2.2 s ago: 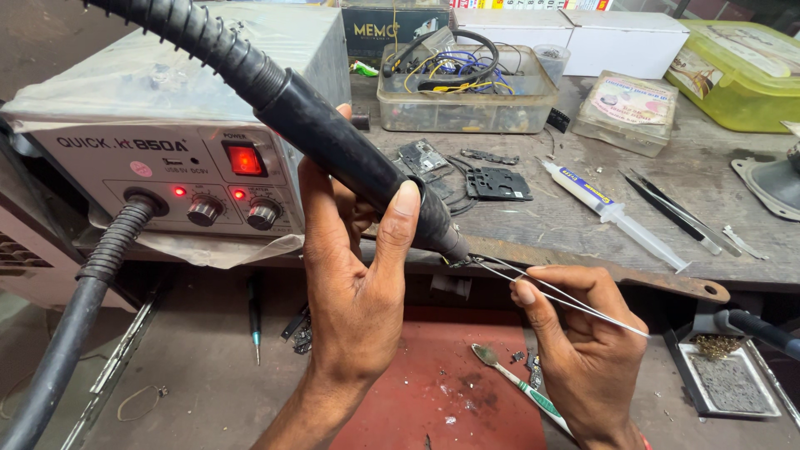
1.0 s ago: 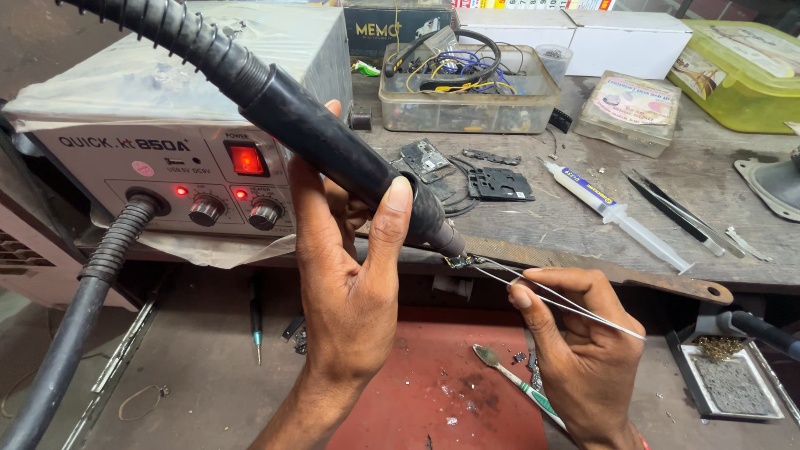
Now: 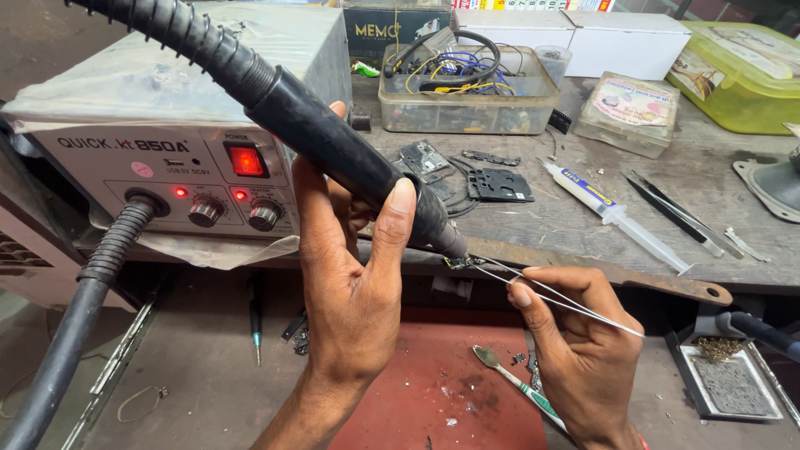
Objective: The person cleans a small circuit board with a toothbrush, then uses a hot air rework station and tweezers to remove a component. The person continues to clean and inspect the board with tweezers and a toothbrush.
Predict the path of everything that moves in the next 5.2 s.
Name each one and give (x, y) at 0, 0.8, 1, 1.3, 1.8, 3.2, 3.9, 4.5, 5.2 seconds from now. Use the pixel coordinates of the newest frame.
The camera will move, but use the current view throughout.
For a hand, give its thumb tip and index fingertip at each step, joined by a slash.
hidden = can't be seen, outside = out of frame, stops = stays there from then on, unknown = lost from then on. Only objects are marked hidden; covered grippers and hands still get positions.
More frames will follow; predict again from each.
right hand: (520, 294)/(529, 275) (522, 293)/(529, 274) (520, 294)/(527, 274) (522, 293)/(529, 272) (519, 294)/(528, 275) (522, 293)/(529, 274) (522, 294)/(531, 274) (531, 293)/(544, 273) (531, 291)/(546, 273)

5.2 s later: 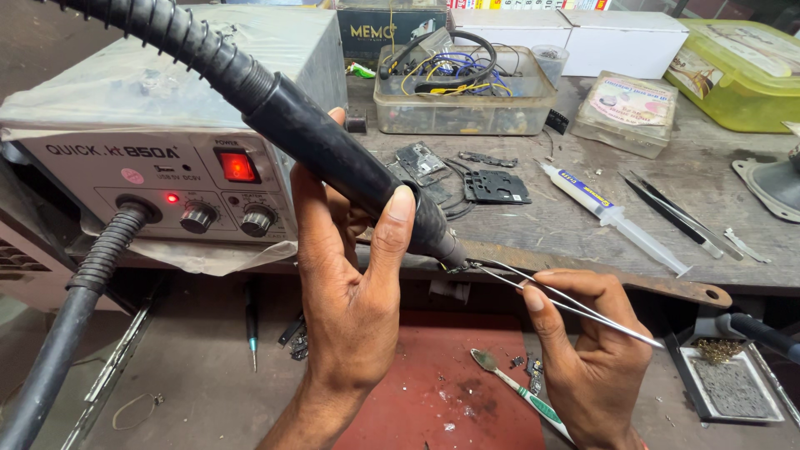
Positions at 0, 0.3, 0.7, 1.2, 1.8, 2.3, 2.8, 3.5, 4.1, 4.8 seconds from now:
right hand: (530, 296)/(546, 277) (530, 296)/(545, 278) (530, 295)/(545, 278) (531, 295)/(546, 277) (530, 295)/(546, 278) (530, 296)/(545, 278) (530, 296)/(545, 278) (530, 296)/(546, 277) (525, 296)/(540, 279) (519, 297)/(532, 286)

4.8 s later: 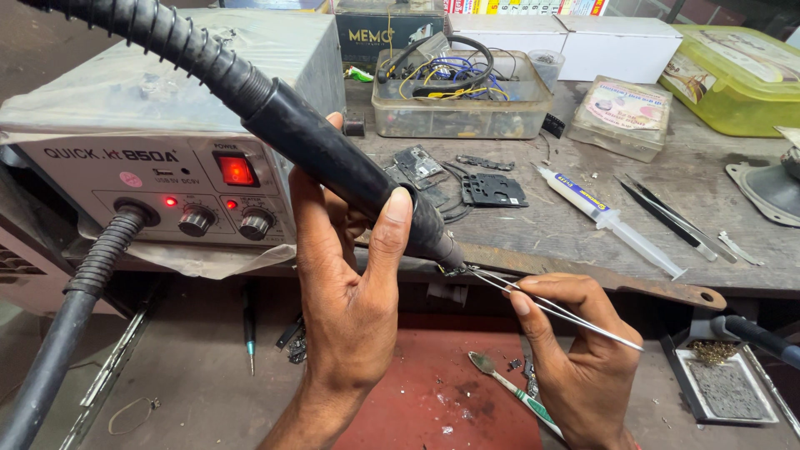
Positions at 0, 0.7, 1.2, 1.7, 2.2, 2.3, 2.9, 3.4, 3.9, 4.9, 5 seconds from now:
black hot air gun handpiece: (348, 172) (335, 175) (278, 199) (209, 230) (106, 262) (90, 264) (65, 251) (40, 204) (33, 154) outside outside
silver tweezers: (558, 310) (558, 310) (566, 313) (572, 356) (336, 328) (239, 298) outside outside outside (212, 130) (217, 133)
left hand: (399, 204)/(334, 127) (387, 204)/(314, 128) (326, 212)/(263, 153) (248, 238)/(143, 190) (149, 255)/(138, 243) (131, 257)/(144, 248) (27, 294)/(74, 225) (110, 317)/(94, 300) (24, 238)/outside outside outside
right hand: (517, 300)/(529, 289) (518, 301)/(531, 290) (525, 299)/(538, 281) (516, 314)/(517, 288) (287, 329)/(261, 291) (223, 325)/(157, 283) (68, 305)/outside (64, 261)/outside (69, 215)/outside (180, 157)/(164, 111) (183, 173)/(170, 118)

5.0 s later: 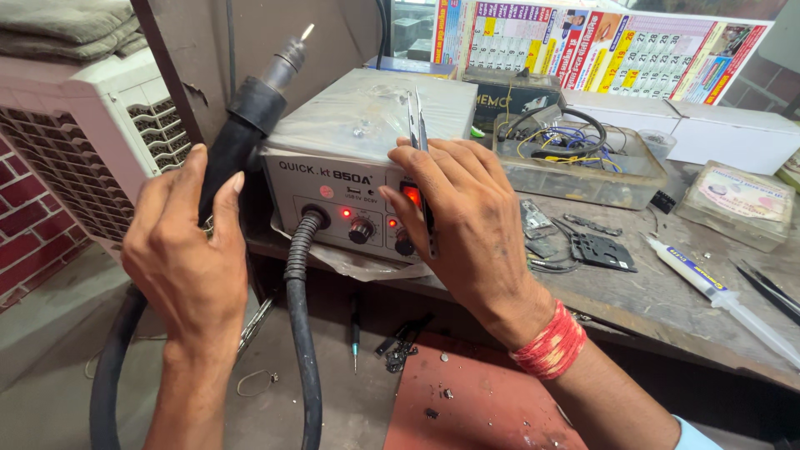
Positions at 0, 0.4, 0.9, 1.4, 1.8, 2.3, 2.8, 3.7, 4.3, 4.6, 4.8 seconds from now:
black hot air gun handpiece: (239, 134) (237, 128) (243, 132) (247, 131) (246, 132) (251, 131) (244, 136) (246, 137) (258, 128) stops
silver tweezers: (424, 169) (419, 172) (420, 174) (420, 175) (419, 176) (419, 177) (418, 173) (419, 178) (453, 201) (498, 252) (526, 283)
left hand: (236, 182)/(198, 151) (241, 175)/(204, 140) (241, 176)/(214, 144) (254, 183)/(220, 144) (255, 184)/(221, 148) (254, 178)/(234, 140) (254, 198)/(226, 158) (253, 205)/(228, 158) (399, 269)/(382, 215) (466, 299)/(463, 249) (496, 313)/(492, 265)
right hand: (389, 193)/(399, 154) (391, 202)/(396, 156) (399, 209)/(395, 155) (402, 209)/(394, 157) (404, 208)/(396, 158) (402, 208)/(396, 160) (399, 207)/(396, 159) (398, 210)/(394, 157) (415, 245)/(421, 175) (476, 286)/(473, 219) (505, 310)/(501, 244)

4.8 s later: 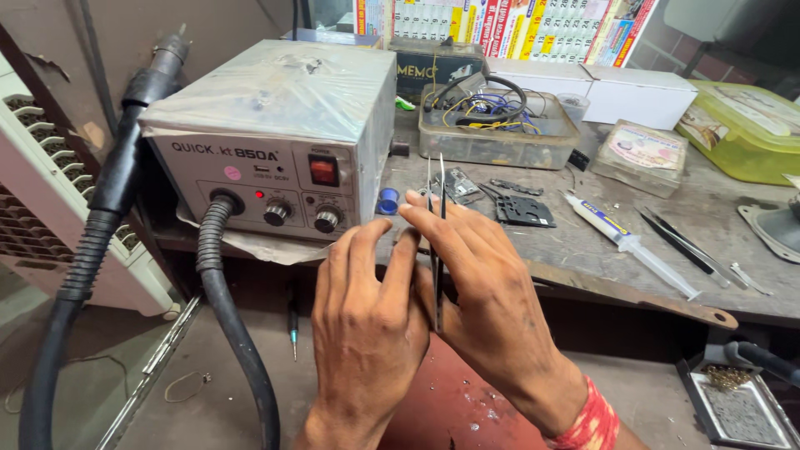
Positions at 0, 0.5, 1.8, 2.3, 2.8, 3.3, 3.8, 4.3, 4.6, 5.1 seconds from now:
silver tweezers: (438, 241) (503, 291) (577, 309) (570, 325) (566, 322) (569, 325) (572, 310) (558, 291) stops
left hand: (415, 276)/(405, 228) (455, 291)/(447, 252) (476, 283)/(462, 249) (475, 282)/(468, 258) (474, 283)/(469, 260) (474, 284)/(471, 263) (474, 278)/(471, 259) (474, 278)/(477, 260) (475, 283)/(480, 264) (471, 291)/(473, 275)
right hand: (423, 272)/(408, 205) (475, 280)/(473, 240) (535, 284)/(551, 263) (528, 301)/(543, 282) (526, 299)/(537, 282) (526, 304)/(539, 286) (539, 280)/(546, 259) (526, 275)/(539, 246) (528, 274)/(538, 245) (532, 273)/(544, 244)

